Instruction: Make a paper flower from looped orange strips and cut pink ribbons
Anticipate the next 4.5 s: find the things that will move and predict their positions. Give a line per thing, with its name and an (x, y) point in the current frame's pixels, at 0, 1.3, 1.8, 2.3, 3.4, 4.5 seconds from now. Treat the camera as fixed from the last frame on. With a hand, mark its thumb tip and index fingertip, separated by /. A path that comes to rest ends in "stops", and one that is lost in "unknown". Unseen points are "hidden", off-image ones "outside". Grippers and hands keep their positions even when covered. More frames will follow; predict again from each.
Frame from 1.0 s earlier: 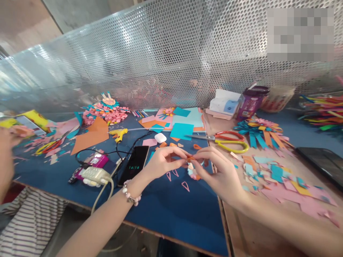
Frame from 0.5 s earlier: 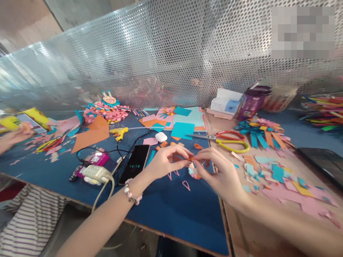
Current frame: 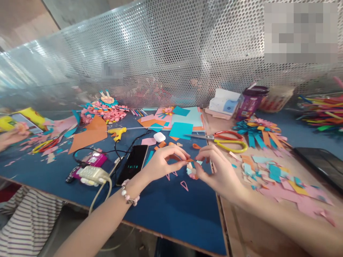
left hand: (187, 164)/(186, 163) (187, 165)/(188, 165) (187, 163)/(187, 163) (184, 166)/(188, 166) (187, 161)/(187, 154) (186, 159)/(186, 156)

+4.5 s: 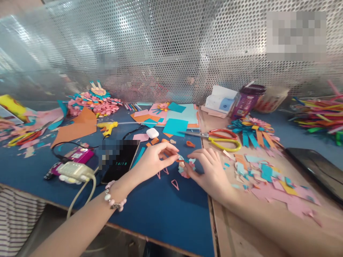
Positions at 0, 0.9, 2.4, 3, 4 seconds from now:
left hand: (178, 156)/(178, 153) (182, 161)/(182, 157) stops
right hand: (187, 163)/(188, 158) (190, 164)/(190, 167) (190, 163)/(190, 164) stops

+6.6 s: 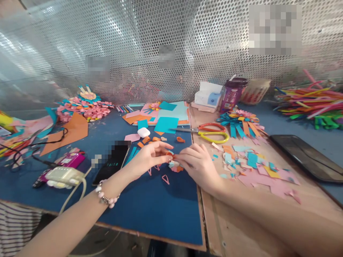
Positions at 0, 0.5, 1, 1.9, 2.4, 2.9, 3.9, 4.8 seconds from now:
looped orange paper strip: (172, 155) (173, 155) (175, 143) (182, 143) (182, 143) (182, 143) (183, 139) (175, 145)
left hand: (172, 158)/(172, 149) (170, 152)/(171, 151) (164, 145)/(166, 143) unknown
right hand: (176, 158)/(175, 158) (177, 157)/(175, 157) (183, 147)/(180, 147) (192, 142)/(186, 141) (194, 141)/(186, 141) (193, 142)/(187, 142) (187, 143)/(187, 145) (185, 146)/(183, 147)

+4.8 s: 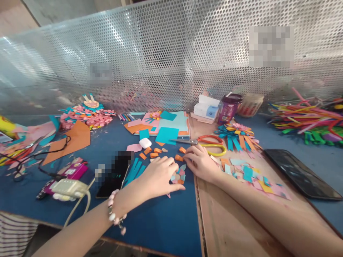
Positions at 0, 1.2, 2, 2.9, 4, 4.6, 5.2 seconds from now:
looped orange paper strip: (179, 158) (179, 158) (173, 162) stops
looped orange paper strip: (158, 151) (158, 151) (158, 151) (158, 151) (157, 159) (157, 164) (157, 164)
looped orange paper strip: (154, 155) (154, 155) (154, 155) (154, 155) hidden (151, 148) (177, 144)
left hand: (184, 189)/(175, 175) (168, 158)/(171, 154) (169, 160)/(178, 160) (145, 148)/(147, 147) (154, 157)/(163, 150) (146, 152)/(152, 150) unknown
right hand: (185, 159)/(183, 160) (176, 147)/(179, 150) (186, 149)/(181, 152) (174, 150)/(162, 153) (167, 148)/(164, 149) (154, 151)/(152, 152) (175, 146)/(175, 146)

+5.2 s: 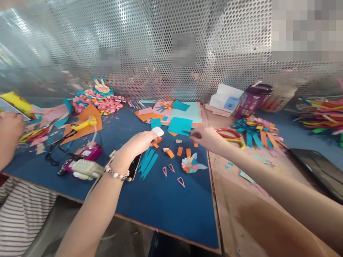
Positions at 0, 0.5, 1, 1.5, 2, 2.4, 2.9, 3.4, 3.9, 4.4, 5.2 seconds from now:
looped orange paper strip: (180, 151) (180, 151) (180, 151) (180, 151) (180, 151) (180, 151) (180, 151) (180, 151) (180, 151) (188, 152) (190, 153)
looped orange paper strip: (170, 153) (170, 153) (170, 153) (170, 153) (170, 153) (170, 153) (170, 153) (170, 153) (170, 153) (170, 153) (180, 152)
looped orange paper strip: (192, 135) (181, 149) (190, 154) (204, 158) (205, 158) (200, 160) stops
looped orange paper strip: hidden (176, 149) (187, 159) (184, 165) (187, 170) stops
right hand: (190, 137)/(190, 137) (185, 154)/(177, 153) (192, 160)/(186, 160) (213, 156)/(207, 155) (210, 158)/(205, 158) (205, 159)/(202, 161) (202, 160)/(199, 161) (205, 159)/(200, 159) (206, 159)/(200, 159) (198, 148)/(189, 150) (198, 147)/(188, 149)

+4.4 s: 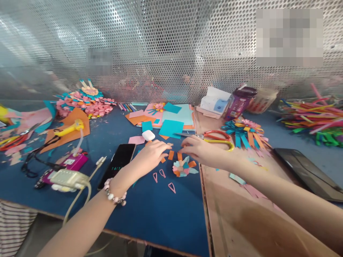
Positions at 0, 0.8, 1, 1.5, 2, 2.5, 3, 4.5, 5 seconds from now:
looped orange paper strip: (186, 149) (186, 149) (186, 149) (186, 149) (186, 149) (186, 149) (187, 149) (193, 178) (192, 177)
left hand: (168, 154)/(173, 149) (169, 154)/(175, 150) (167, 154)/(176, 153) (170, 156)/(175, 155) (172, 156)/(175, 156) (173, 157)/(177, 155) (172, 156)/(177, 154) (176, 159)/(184, 155) (178, 166)/(181, 167)
right hand: (188, 151)/(180, 154) (189, 150)/(179, 153) (189, 151)/(180, 154) (187, 152)/(180, 155) (186, 152)/(179, 155) (191, 145)/(180, 147) (191, 145)/(184, 147) (199, 182)/(193, 179) (196, 179)/(191, 180)

